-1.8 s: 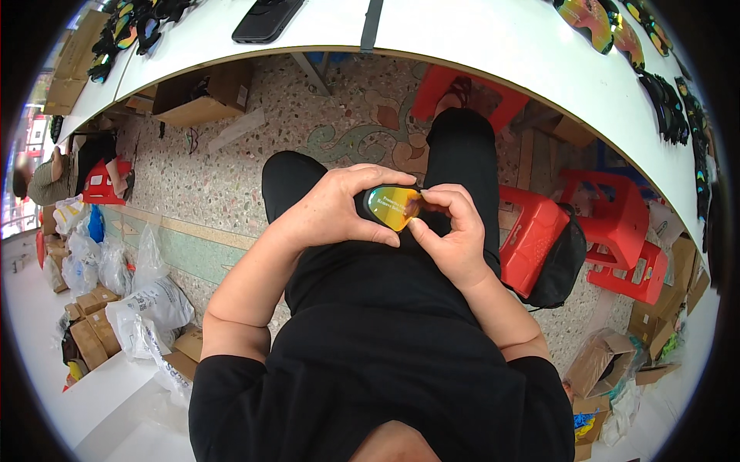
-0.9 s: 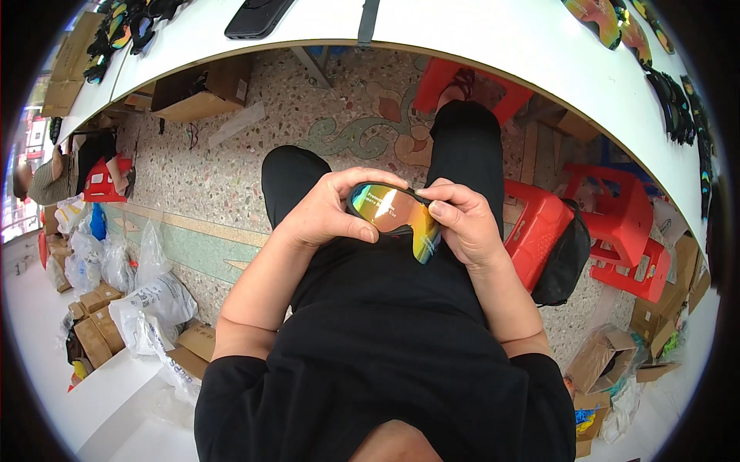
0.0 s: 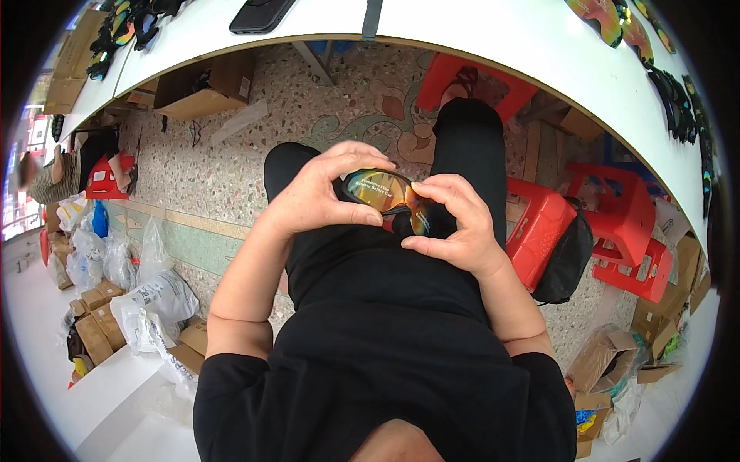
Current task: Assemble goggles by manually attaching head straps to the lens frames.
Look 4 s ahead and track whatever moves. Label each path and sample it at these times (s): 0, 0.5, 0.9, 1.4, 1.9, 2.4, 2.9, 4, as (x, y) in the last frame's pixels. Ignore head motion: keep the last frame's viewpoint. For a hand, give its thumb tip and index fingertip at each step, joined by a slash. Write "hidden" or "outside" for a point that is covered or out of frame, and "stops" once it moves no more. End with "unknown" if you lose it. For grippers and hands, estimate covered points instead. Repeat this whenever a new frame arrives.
black goggles with rainbow lens: (387, 196) (411, 214) (404, 207) (400, 203) (403, 198) (410, 188) (407, 178) (435, 193)
left hand: (378, 222)/(388, 166) (404, 240)/(406, 189) (391, 219)/(388, 177) (381, 207)/(376, 173) (377, 195)/(373, 170) (395, 199)/(376, 162) (394, 192)/(373, 160) (436, 218)/(403, 179)
right hand: (408, 244)/(417, 188) (448, 241)/(422, 191) (482, 207)/(433, 192) (480, 204)/(444, 193) (472, 201)/(441, 186) (476, 196)/(445, 171) (454, 213)/(442, 169) (433, 203)/(434, 189)

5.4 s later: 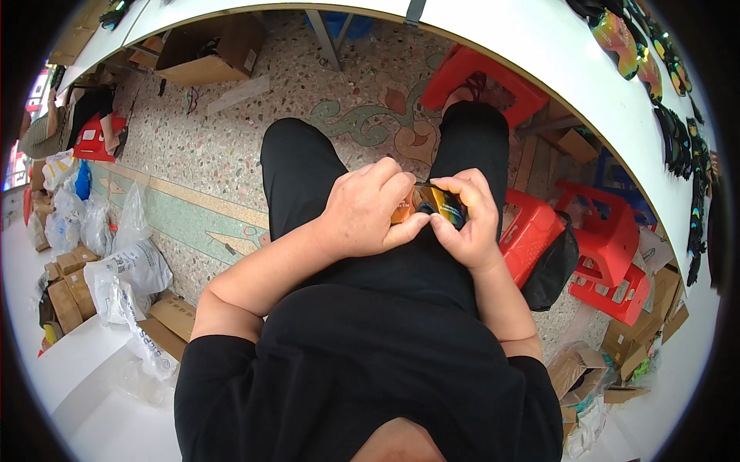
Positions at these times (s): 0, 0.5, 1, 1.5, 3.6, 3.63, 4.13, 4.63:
black goggles with rainbow lens: (430, 203) (425, 199) (418, 176) (401, 164) (425, 173) (425, 174) (413, 155) (463, 196)
left hand: (418, 216)/(409, 183) (412, 192)/(409, 173) (354, 121)/(368, 124) (414, 172)/(419, 160) (438, 199)/(443, 180) (437, 201)/(443, 182) (429, 164)/(435, 154) (466, 195)/(459, 157)
right hand: (430, 217)/(438, 183) (406, 217)/(435, 184) (423, 196)/(444, 176) (401, 195)/(429, 162) (454, 188)/(459, 166) (453, 189)/(457, 167) (443, 193)/(433, 192) (478, 184)/(476, 170)

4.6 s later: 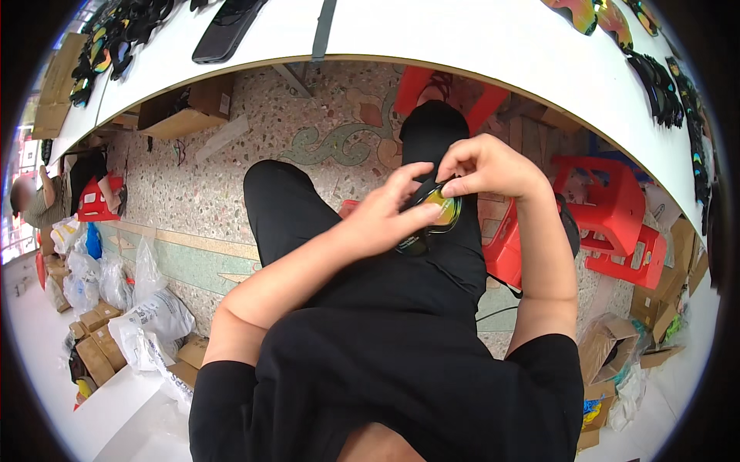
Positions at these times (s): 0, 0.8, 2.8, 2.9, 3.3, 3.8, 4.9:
left hand: (433, 212)/(425, 171) (434, 206)/(433, 182) (420, 206)/(418, 203) (421, 206)/(419, 203) (414, 220)/(406, 214) (418, 237)/(401, 227) (402, 190)/(399, 184)
right hand: (446, 196)/(443, 181) (448, 223)/(456, 212) (452, 200)/(454, 195) (452, 200)/(454, 195) (442, 202)/(446, 201) (430, 232)/(452, 205) (412, 246)/(456, 197)

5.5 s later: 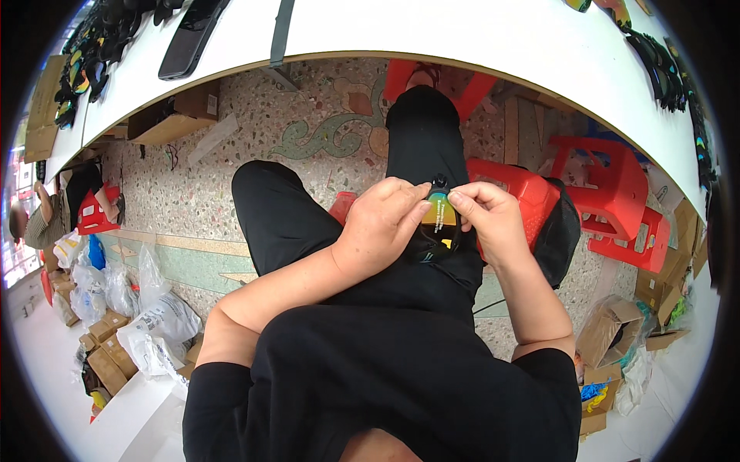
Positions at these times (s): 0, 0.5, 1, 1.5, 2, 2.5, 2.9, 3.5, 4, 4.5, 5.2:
black goggles with rainbow lens: (438, 221) (443, 230) (441, 227) (441, 222) (416, 207) (426, 204) (409, 239) (425, 246) (401, 220) (399, 228) (400, 244)
left hand: (423, 206)/(425, 188) (442, 217)/(436, 210) (439, 219)/(433, 209) (424, 216)/(415, 210) (408, 223)/(396, 219) (416, 218)/(403, 195) (399, 258)/(398, 216) (411, 254)/(412, 223) (397, 231)/(383, 196) (396, 238)/(384, 211) (399, 258)/(387, 225)
right hand: (450, 197)/(449, 196) (453, 221)/(456, 212) (447, 221)/(452, 209) (429, 241)/(453, 200) (417, 228)/(430, 185) (430, 204)/(425, 170) (405, 235)/(395, 221) (415, 231)/(417, 202) (421, 247)/(425, 226) (425, 249)/(426, 232) (423, 268)/(425, 242)

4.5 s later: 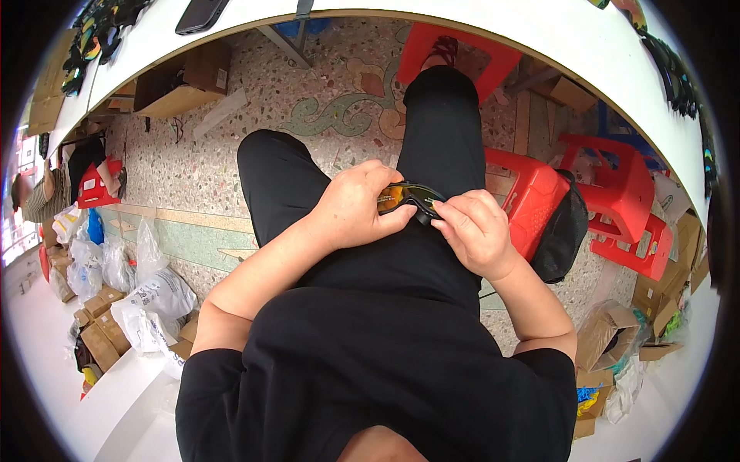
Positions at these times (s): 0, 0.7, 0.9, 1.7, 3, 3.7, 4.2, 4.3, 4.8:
black goggles with rainbow lens: (410, 200) (409, 217) (416, 228) (408, 218) (419, 213) (418, 206) (408, 217) (404, 221) (391, 225)
left hand: (406, 211)/(395, 182) (408, 230)/(398, 195) (405, 236)/(404, 199) (393, 242)/(389, 221) (409, 229)/(407, 194) (407, 211)/(403, 190) (395, 249)/(400, 189) (388, 254)/(397, 192) (388, 256)/(389, 197)
right hand: (436, 223)/(439, 204) (433, 241)/(438, 213) (432, 252)/(435, 193) (424, 236)/(423, 209) (418, 246)/(421, 196) (409, 239)/(412, 195) (422, 249)/(425, 197) (424, 255)/(424, 199) (415, 244)/(417, 199)

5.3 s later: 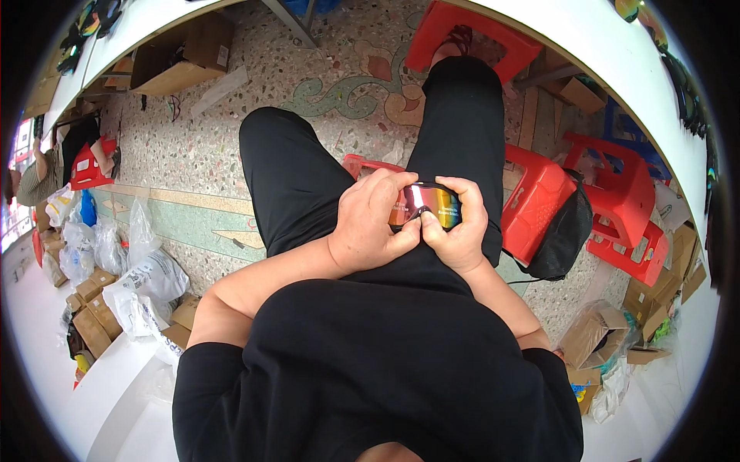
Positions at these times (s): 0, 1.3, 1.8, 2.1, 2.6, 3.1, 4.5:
black goggles with rainbow lens: (423, 204) (680, 96) (681, 91) hidden hidden hidden hidden
left hand: (411, 218)/(413, 177) (399, 178)/(396, 160) (405, 178)/(402, 164) (404, 173)/(401, 157) outside unknown
right hand: (426, 213)/(443, 181) (684, 120)/(687, 127) unknown

